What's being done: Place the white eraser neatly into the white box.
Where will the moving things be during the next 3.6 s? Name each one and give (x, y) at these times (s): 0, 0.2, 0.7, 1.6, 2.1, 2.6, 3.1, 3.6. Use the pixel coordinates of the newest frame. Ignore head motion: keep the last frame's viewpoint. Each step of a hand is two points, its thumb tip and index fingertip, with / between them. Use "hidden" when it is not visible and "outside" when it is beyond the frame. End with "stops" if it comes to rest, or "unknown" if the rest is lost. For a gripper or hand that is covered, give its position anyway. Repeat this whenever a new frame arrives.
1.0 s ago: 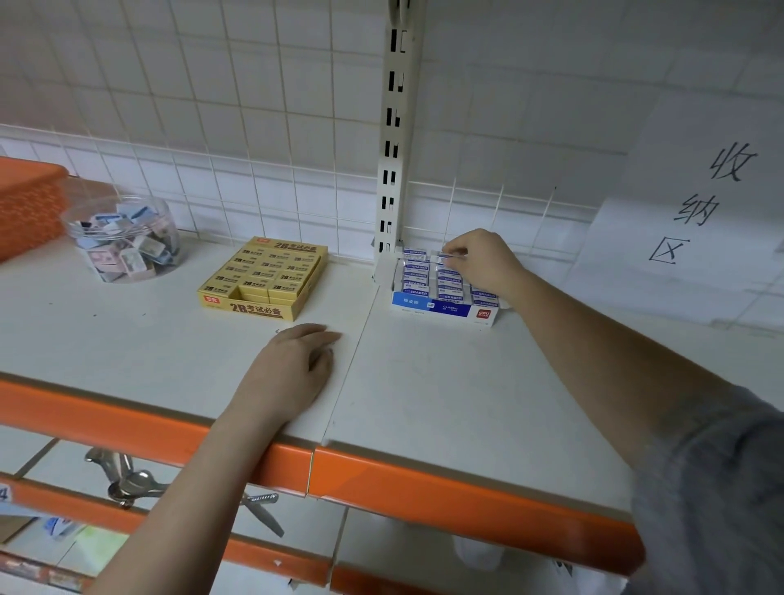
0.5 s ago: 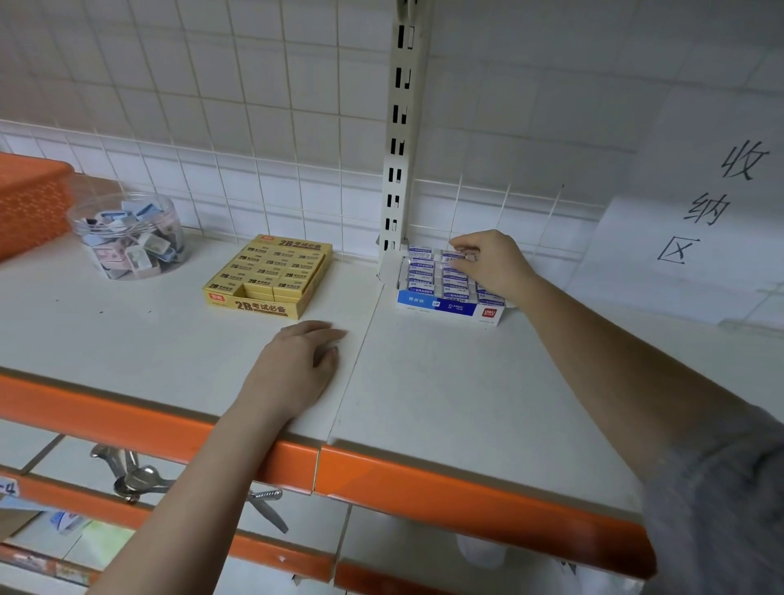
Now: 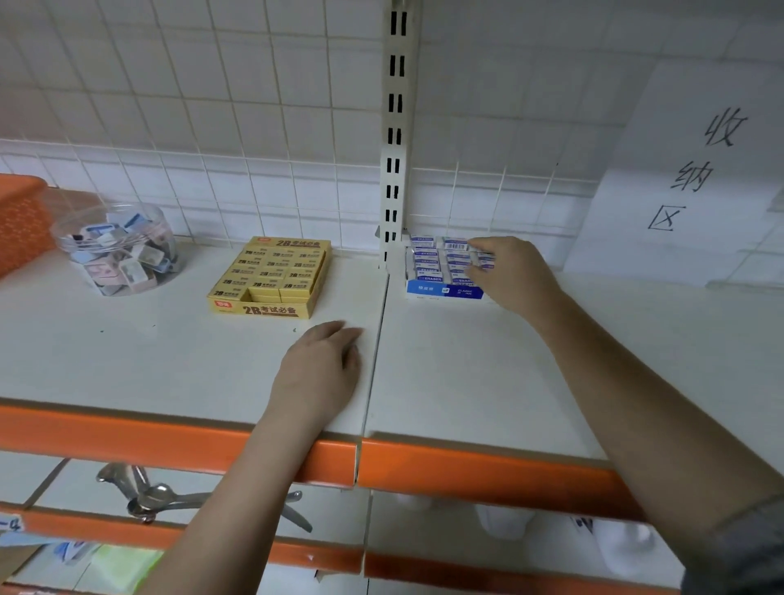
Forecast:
yellow 2B eraser box: (272, 277) (272, 277) (271, 274) (304, 278) (297, 277) (297, 277) (302, 279) (309, 278)
clear plastic tub of erasers: (119, 249) (119, 249) (119, 249) (119, 249) (113, 248) (167, 243) stops
left hand: (351, 343)/(358, 319) (337, 329)/(349, 312) (327, 307)/(310, 258) (307, 306)/(289, 277) (112, 244)/(89, 214) (172, 244)/(183, 247) (241, 268)/(250, 254) (279, 301)/(292, 270)
right hand: (468, 261)/(471, 235) (455, 275)/(462, 248) (423, 289)/(433, 261) (435, 304)/(448, 264) (295, 292)/(314, 273) (283, 311)/(301, 278) (434, 290)/(434, 280) (452, 293)/(443, 278)

